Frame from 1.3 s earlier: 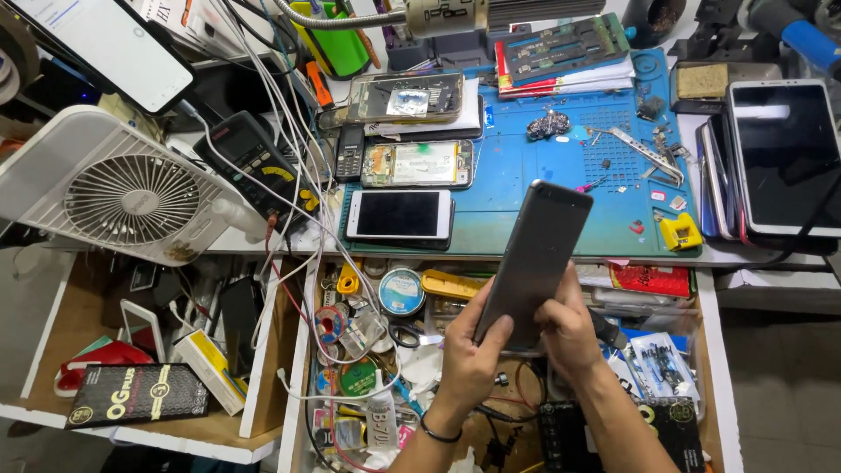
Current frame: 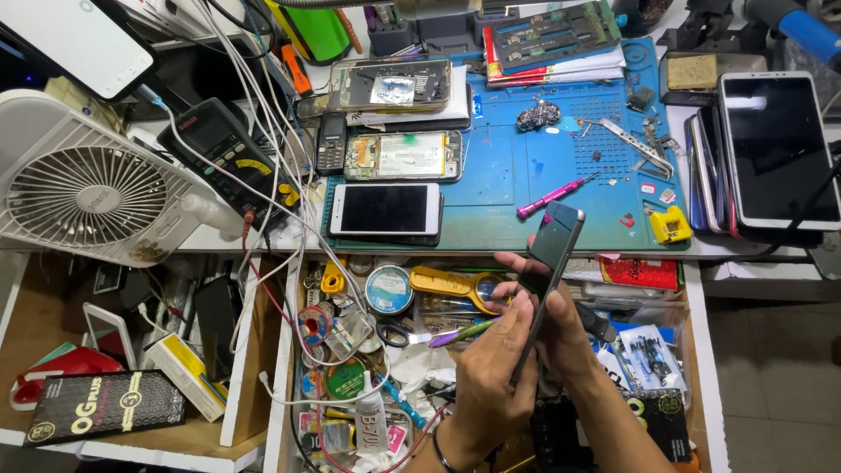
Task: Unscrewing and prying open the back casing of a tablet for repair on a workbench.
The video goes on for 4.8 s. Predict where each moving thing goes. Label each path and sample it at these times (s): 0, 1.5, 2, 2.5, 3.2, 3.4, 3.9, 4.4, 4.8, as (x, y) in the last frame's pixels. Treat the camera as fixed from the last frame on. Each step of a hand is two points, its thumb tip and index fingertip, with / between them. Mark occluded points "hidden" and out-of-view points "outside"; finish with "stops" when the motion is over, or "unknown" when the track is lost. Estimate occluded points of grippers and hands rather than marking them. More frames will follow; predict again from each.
large gray phone-style tablet: (544, 282) (547, 285) (550, 269) (560, 264) (556, 262) (553, 261) (554, 262) (575, 266) (583, 267)
ejector pin and metal disc on blue cord: hidden hidden hidden hidden hidden hidden (351, 217) (461, 276) (528, 225)
left hand: (528, 345)/(527, 302) (559, 398)/(536, 332) (533, 365)/(521, 317) (349, 215)/(352, 182) (328, 144)/(309, 133) (314, 142)/(288, 120) (304, 180)/(277, 141) (469, 266)/(502, 282) (532, 231)/(527, 212)
right hand: (553, 297)/(526, 243) (564, 263)/(537, 269) (578, 261)/(548, 239) (579, 258)/(572, 233) (573, 253)/(569, 229) (572, 251)/(571, 223) (573, 255)/(570, 229) (588, 257)/(579, 241) (590, 248)/(577, 245)

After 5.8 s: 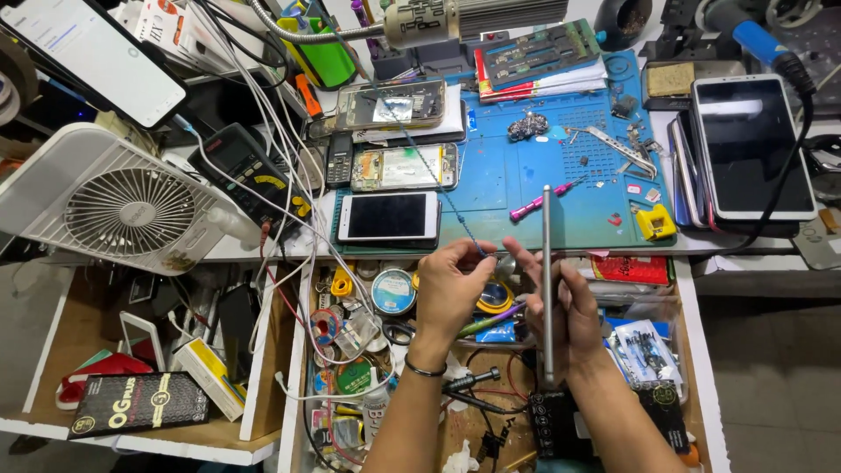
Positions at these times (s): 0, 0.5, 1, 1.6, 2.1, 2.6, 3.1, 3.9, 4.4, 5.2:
large gray phone-style tablet: (549, 285) (525, 306) (528, 303) (538, 294) (537, 295) (534, 300) (523, 307) (523, 303) (539, 299) (547, 308)
ejector pin and metal disc on blue cord: (491, 258) (480, 254) (481, 256) (486, 257) (495, 266) (492, 267) (463, 277) (465, 278) (481, 265) (509, 273)
left hand: (493, 263)/(498, 249) (492, 256)/(492, 246) (499, 265)/(500, 246) (502, 257)/(494, 243) (504, 269)/(489, 231) (505, 276)/(491, 233) (465, 283)/(469, 241) (474, 281)/(470, 245) (493, 273)/(489, 241) (528, 272)/(520, 267)
right hand: (563, 263)/(537, 261) (531, 275)/(515, 280) (533, 275)/(521, 280) (540, 278)/(525, 259) (548, 277)/(530, 269) (544, 271)/(534, 276) (526, 283)/(517, 274) (525, 274)/(521, 271) (541, 272)/(537, 267) (560, 285)/(559, 228)

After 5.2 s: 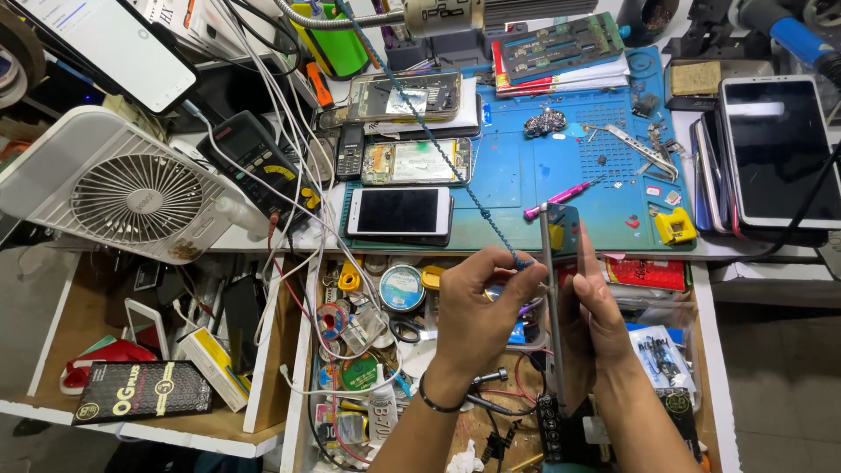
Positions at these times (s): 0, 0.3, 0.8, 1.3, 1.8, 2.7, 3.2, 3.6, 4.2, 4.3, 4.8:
large gray phone-style tablet: (562, 307) (565, 303) (554, 282) (556, 291) (561, 295) (557, 290) (565, 296) (561, 300) (559, 293) stops
ejector pin and metal disc on blue cord: (528, 271) (529, 277) (494, 252) (520, 266) (537, 268) (520, 278) (529, 289) (522, 270) (523, 278) stops
left hand: (549, 271)/(540, 264) (534, 268)/(524, 276) (503, 244)/(505, 253) (522, 256)/(525, 254) (530, 260)/(533, 257) (515, 255)/(516, 265) (522, 263)/(522, 280) (528, 269)/(529, 271) (516, 260)/(518, 260) (519, 256)/(520, 265) (515, 250)/(513, 271)
right hand: (578, 284)/(577, 225) (575, 287)/(592, 224) (567, 272)/(609, 211) (567, 270)/(578, 219) (572, 272)/(574, 219) (575, 277)/(602, 217) (587, 273)/(616, 213) (576, 276)/(587, 220) (574, 272)/(590, 215) stops

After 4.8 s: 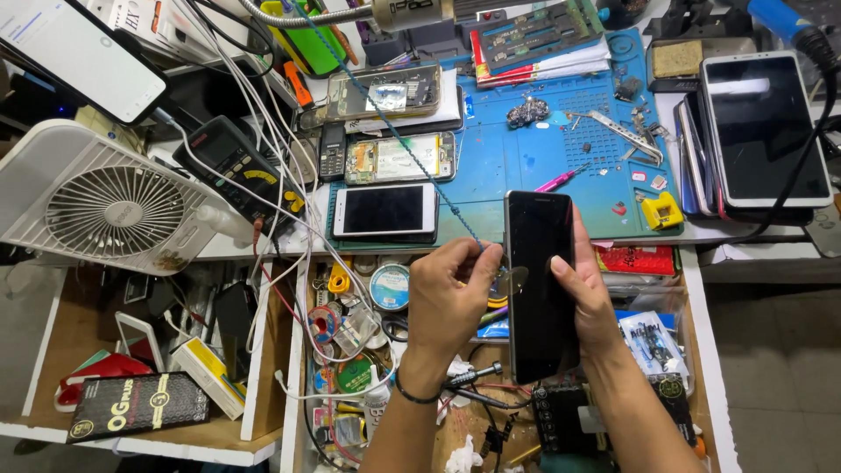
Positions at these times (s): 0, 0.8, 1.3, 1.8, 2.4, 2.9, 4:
large gray phone-style tablet: (541, 285) (579, 268) (597, 274) (594, 280) (557, 265) (541, 269) (622, 272)
left hand: (495, 249)/(495, 269) (372, 296)/(346, 277) (411, 287)/(400, 272) (605, 244)/(569, 249) (530, 210)/(520, 229) (493, 217)/(498, 240) (637, 317)/(616, 323)
right hand: (555, 263)/(570, 207) (599, 252)/(596, 210) (604, 258)/(583, 209) (608, 249)/(571, 231) (577, 256)/(620, 205) (638, 257)/(601, 200) (591, 244)/(555, 239)

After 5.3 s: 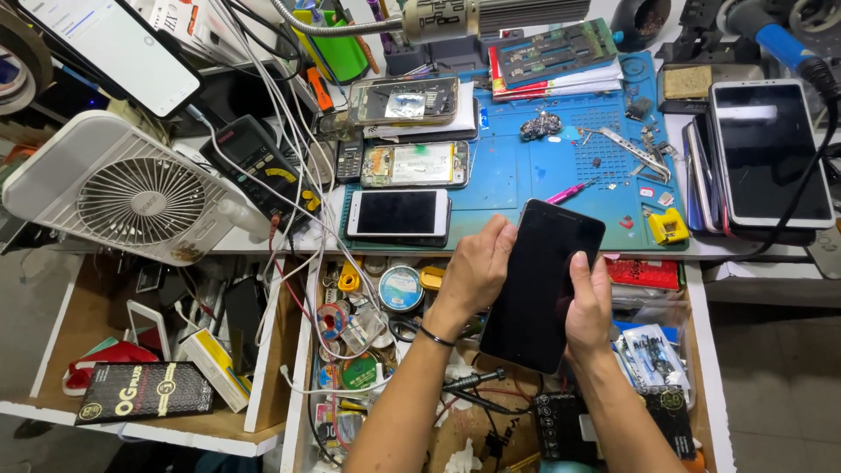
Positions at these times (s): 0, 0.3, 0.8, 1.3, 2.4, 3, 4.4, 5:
large gray phone-style tablet: (541, 285) (544, 286) (546, 286) (563, 279) (584, 276) (567, 274) (575, 277) (532, 233)
small SIM card tray: hidden hidden (504, 218) (504, 204) (493, 181) stops
crumpled silver metal lump: (540, 127) (540, 127) (540, 127) (540, 127) (540, 127) (547, 123) (643, 99) (643, 99)
left hand: (510, 228)/(507, 249) (505, 224)/(507, 247) (498, 220)/(502, 242) (489, 193)/(497, 207) (482, 165)/(477, 140) (537, 143)/(529, 110) (532, 281)/(555, 250) (519, 283)/(513, 248)
right hand: (578, 253)/(568, 233) (582, 256)/(573, 235) (584, 257)/(575, 237) (598, 252)/(583, 236) (612, 253)/(583, 262) (599, 259)/(583, 245) (600, 267)/(583, 250) (573, 281)/(566, 227)

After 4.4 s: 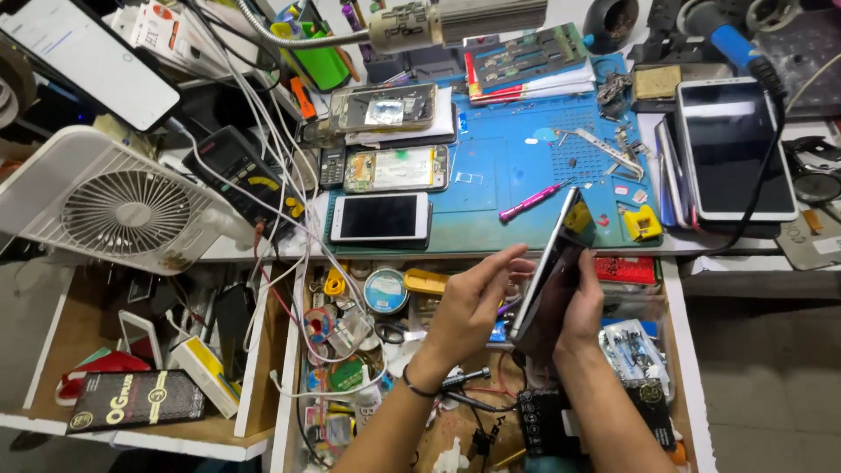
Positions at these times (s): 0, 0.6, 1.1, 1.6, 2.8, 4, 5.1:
large gray phone-style tablet: (552, 271) (505, 229) (562, 248) (567, 251) (548, 252) (537, 259) (539, 259)
left hand: (505, 274)/(527, 244) (494, 277)/(488, 244) (524, 195)/(533, 181) (591, 122)/(595, 136) (537, 335)/(527, 288) (521, 332)/(515, 292) (522, 333)/(516, 288)
right hand: (576, 260)/(560, 244) (545, 274)/(543, 222) (575, 282)/(525, 233) (569, 283)/(548, 247) (532, 285)/(533, 234) (520, 286)/(541, 219) (524, 286)/(526, 229)

